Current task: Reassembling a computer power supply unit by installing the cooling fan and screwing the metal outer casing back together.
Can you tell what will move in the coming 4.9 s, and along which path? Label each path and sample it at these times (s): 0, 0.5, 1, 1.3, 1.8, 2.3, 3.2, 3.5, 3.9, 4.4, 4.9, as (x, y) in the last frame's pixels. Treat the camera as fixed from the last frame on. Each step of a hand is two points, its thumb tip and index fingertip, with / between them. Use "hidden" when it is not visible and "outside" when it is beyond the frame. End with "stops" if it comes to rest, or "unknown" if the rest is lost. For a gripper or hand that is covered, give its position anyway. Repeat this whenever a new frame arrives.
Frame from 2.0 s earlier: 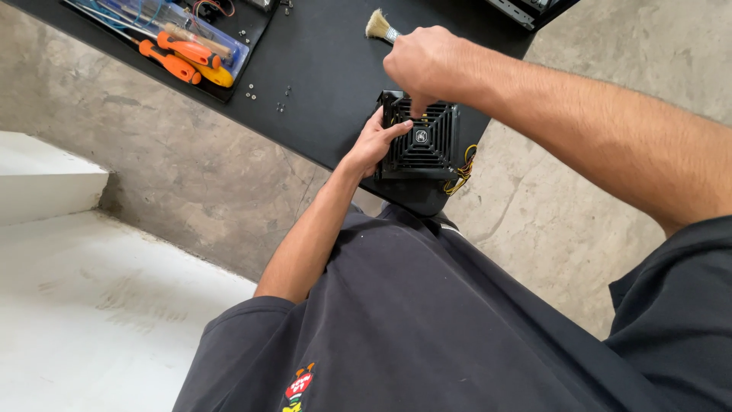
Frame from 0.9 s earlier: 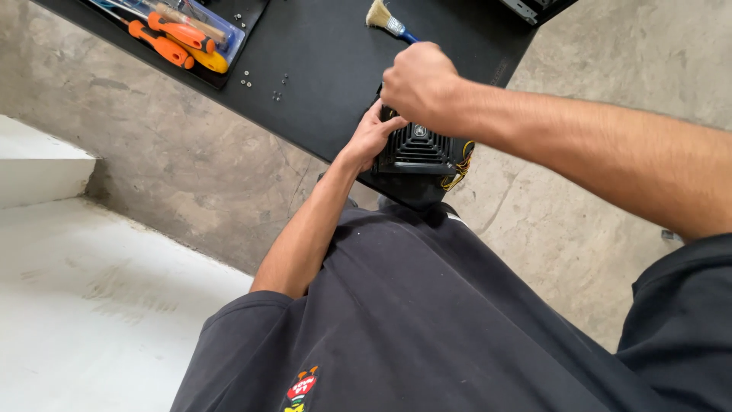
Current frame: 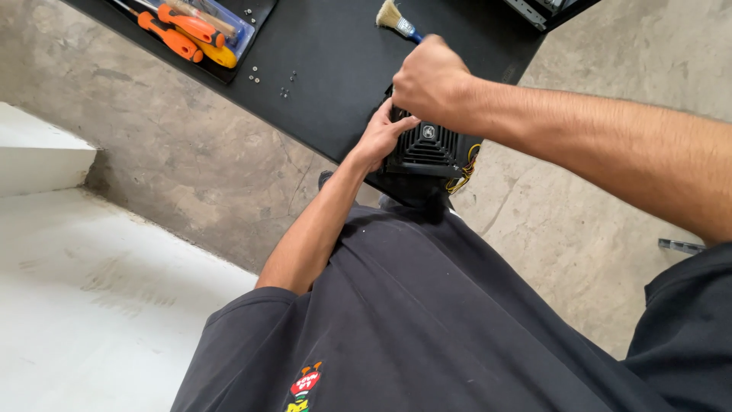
yellow-handled screwdriver: hidden hidden (459, 44) (394, 92) (411, 81) (430, 69) (415, 86) (432, 73) hidden hidden hidden
left hand: (420, 117)/(407, 92) (422, 117)/(408, 92) (421, 112)/(396, 84) (409, 115)/(400, 86) (421, 113)/(398, 79) (418, 110)/(414, 90) (417, 111)/(411, 92) (418, 112)/(411, 91) (417, 112)/(411, 90) (419, 115)/(406, 92) (425, 120)/(407, 100)
right hand: (428, 93)/(433, 108) (420, 96)/(423, 88) (431, 78)/(429, 91) (421, 78)/(428, 87) (404, 84)/(418, 86) (441, 64)/(457, 70) (440, 71)/(448, 81) (439, 70)/(443, 72) (428, 83)/(438, 88) (419, 85)/(429, 95) unknown

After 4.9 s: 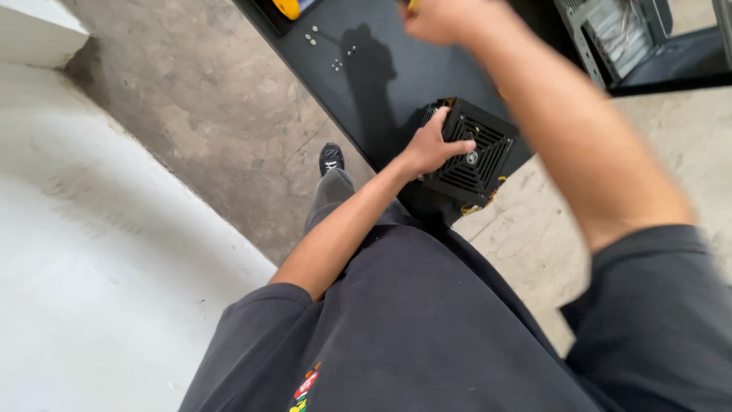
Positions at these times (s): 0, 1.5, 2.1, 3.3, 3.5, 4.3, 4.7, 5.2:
black power supply unit with fan grille: (470, 156) (475, 156) (485, 154) stops
yellow-handled screwdriver: hidden (518, 187) (570, 165) (541, 136) (540, 140) (552, 141) (553, 143) (562, 147)
left hand: (475, 142)/(461, 113) (488, 149)/(476, 137) (495, 146)/(480, 126) (491, 147)/(484, 123) (490, 147)/(485, 123) (491, 147)/(485, 123) (492, 146)/(487, 122) (489, 143)/(482, 118)

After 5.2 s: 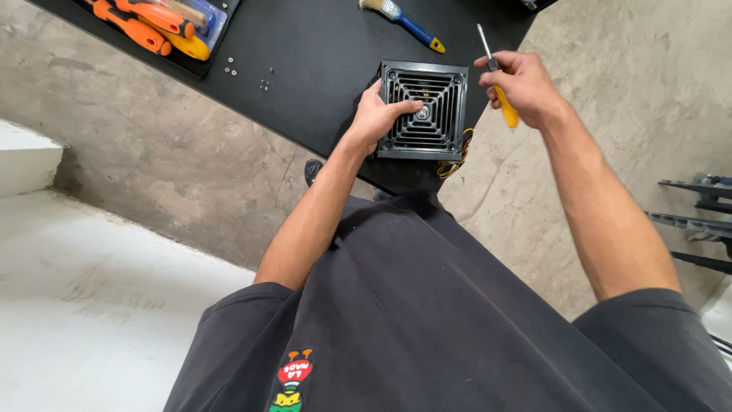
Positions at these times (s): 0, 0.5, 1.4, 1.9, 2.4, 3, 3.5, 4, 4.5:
yellow-handled screwdriver: (496, 78) (487, 81) (480, 76) (473, 74) (464, 76) outside (521, 4) (513, 8) (518, 14)
left hand: (420, 103)/(409, 81) (417, 106)/(407, 87) (416, 106)/(407, 87) (417, 104)/(386, 79) (417, 105)/(403, 81) stops
right hand: (481, 75)/(475, 66) (504, 83)/(485, 73) (498, 77)/(483, 70) (492, 72)/(507, 64) (474, 76)/(495, 63) (490, 48)/(494, 56) (494, 63)/(485, 72) (483, 60)/(488, 64) (475, 62)/(471, 69)

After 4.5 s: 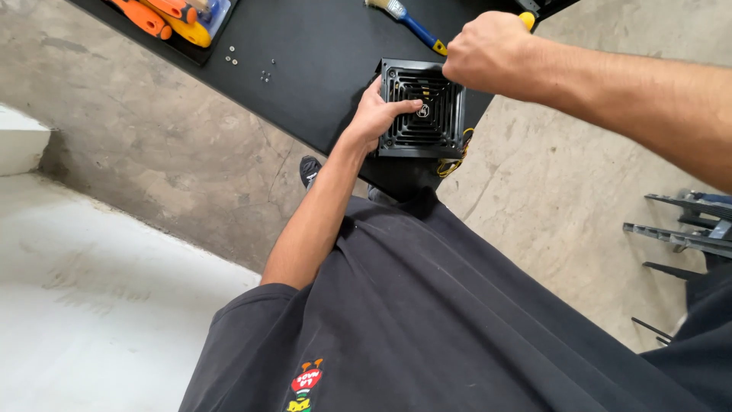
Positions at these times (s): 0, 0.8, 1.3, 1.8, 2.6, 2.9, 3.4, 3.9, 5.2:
black power supply unit with fan grille: (421, 111) (418, 113) (422, 113) (424, 109) (432, 130) (424, 149) (421, 111) (416, 110) (405, 107)
yellow-handled screwdriver: (525, 21) (525, 39) (514, 25) (531, 33) (291, 33) (270, 55) (516, 56) (482, 145) (468, 138)
left hand: (421, 106)/(409, 82) (418, 105)/(406, 83) (425, 103)/(408, 87) (424, 105)/(411, 84) (427, 104)/(411, 83) (413, 93)/(392, 74) (421, 103)/(407, 85) (422, 99)/(407, 86) (434, 148)/(436, 145)
right hand: (481, 66)/(476, 73) (472, 72)/(476, 82) (468, 62)/(461, 65) (486, 70)/(490, 82) (307, 57)/(301, 48) (291, 72)/(286, 66) (490, 31)/(468, 30) (461, 123)/(455, 119) (432, 121)/(460, 121)

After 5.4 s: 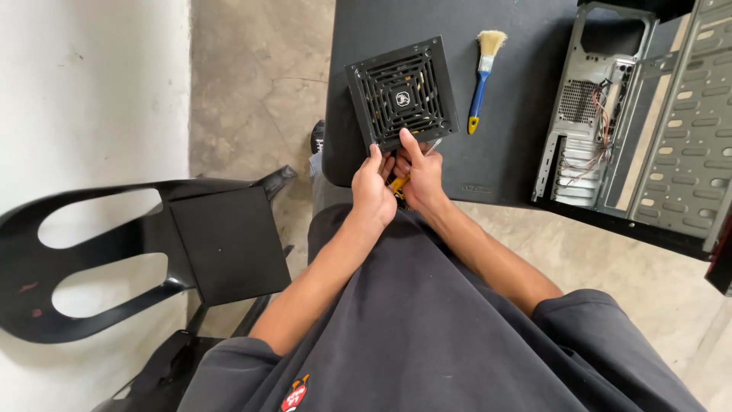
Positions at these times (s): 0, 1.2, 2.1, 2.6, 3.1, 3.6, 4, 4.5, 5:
black power supply unit with fan grille: (401, 97) (402, 80) (394, 75) (392, 74) (397, 85) (403, 82) (400, 84) (388, 89) (390, 91)
yellow-handled screwdriver: (407, 175) (414, 100) (385, 100) (379, 103) (386, 86) (439, 211) (426, 164) (402, 114) (403, 116)
left hand: (377, 135)/(384, 149) (387, 124)/(386, 136) (390, 129)/(386, 136) (389, 128)/(387, 130) (389, 127)/(388, 127) (392, 120)/(384, 118) (387, 122)/(381, 122) stops
right hand: (400, 128)/(416, 155) (393, 117)/(391, 118) (378, 124)/(383, 125) (383, 115)/(392, 120) (382, 120)/(387, 117) (414, 177)/(413, 185) (427, 174)/(428, 158) (408, 112)/(414, 111) (411, 113)/(425, 116)

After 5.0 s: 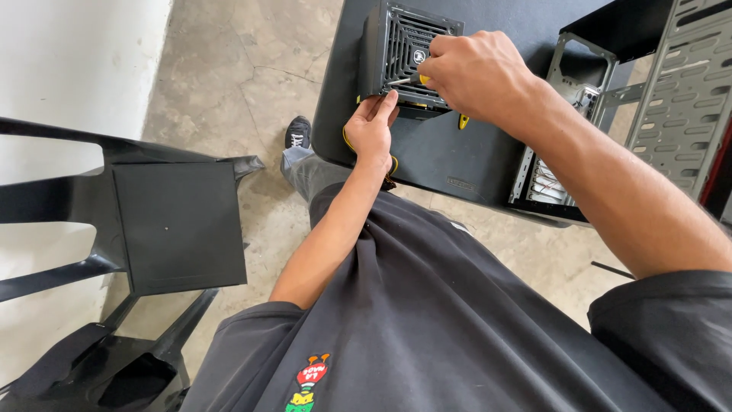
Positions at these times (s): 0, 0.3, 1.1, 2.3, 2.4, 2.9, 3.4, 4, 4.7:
black power supply unit with fan grille: (406, 59) (404, 59) (400, 65) (398, 65) (397, 66) (403, 77) (404, 88) (407, 84) (416, 91)
yellow-handled screwdriver: (421, 79) (404, 78) (393, 88) (389, 88) (391, 87) (389, 76) (434, 10) hidden hidden
right hand: (430, 76)/(442, 82) (435, 68)/(443, 81) (426, 59)/(433, 67) (425, 63)/(429, 67) (426, 63)/(430, 69) (413, 74)/(420, 65) (422, 60)/(427, 67) (415, 76)/(417, 82) (414, 69)/(417, 81)

